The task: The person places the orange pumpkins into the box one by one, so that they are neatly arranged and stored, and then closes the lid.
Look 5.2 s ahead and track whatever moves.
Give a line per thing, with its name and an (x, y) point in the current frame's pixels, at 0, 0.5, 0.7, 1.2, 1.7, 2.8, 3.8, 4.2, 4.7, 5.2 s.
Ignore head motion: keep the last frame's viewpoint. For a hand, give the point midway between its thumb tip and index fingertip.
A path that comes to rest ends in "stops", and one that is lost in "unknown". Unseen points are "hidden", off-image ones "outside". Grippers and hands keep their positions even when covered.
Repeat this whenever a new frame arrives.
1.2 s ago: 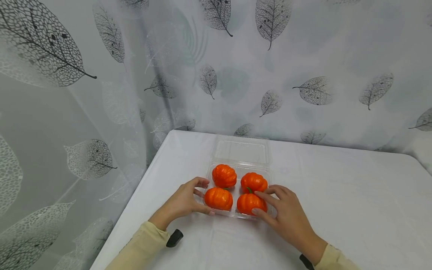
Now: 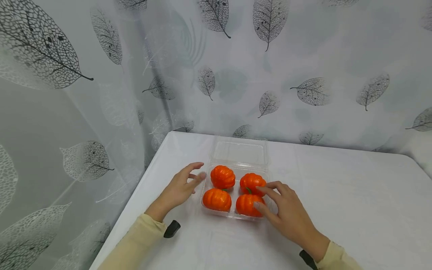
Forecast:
clear plastic clamshell box: (237, 181) (237, 181) (237, 181) (237, 181) (237, 181) (237, 181) (236, 180) (237, 186) (236, 191) (235, 193)
left hand: (208, 170) (202, 139) (205, 129) (198, 106) (187, 119) (197, 137) (200, 150) (202, 168) (200, 186) (197, 209)
right hand: (258, 197) (254, 167) (255, 150) (275, 120) (294, 133) (286, 145) (281, 158) (281, 179) (276, 198) (273, 219)

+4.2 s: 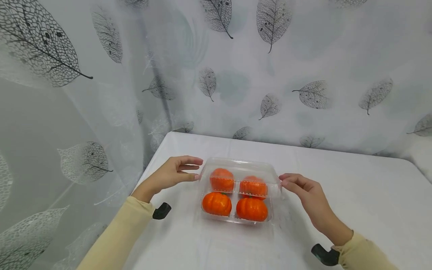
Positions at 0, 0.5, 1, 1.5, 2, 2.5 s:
left hand: (203, 170) (200, 188) (197, 211) (199, 219) stops
right hand: (283, 182) (278, 201) (274, 223) (272, 230) stops

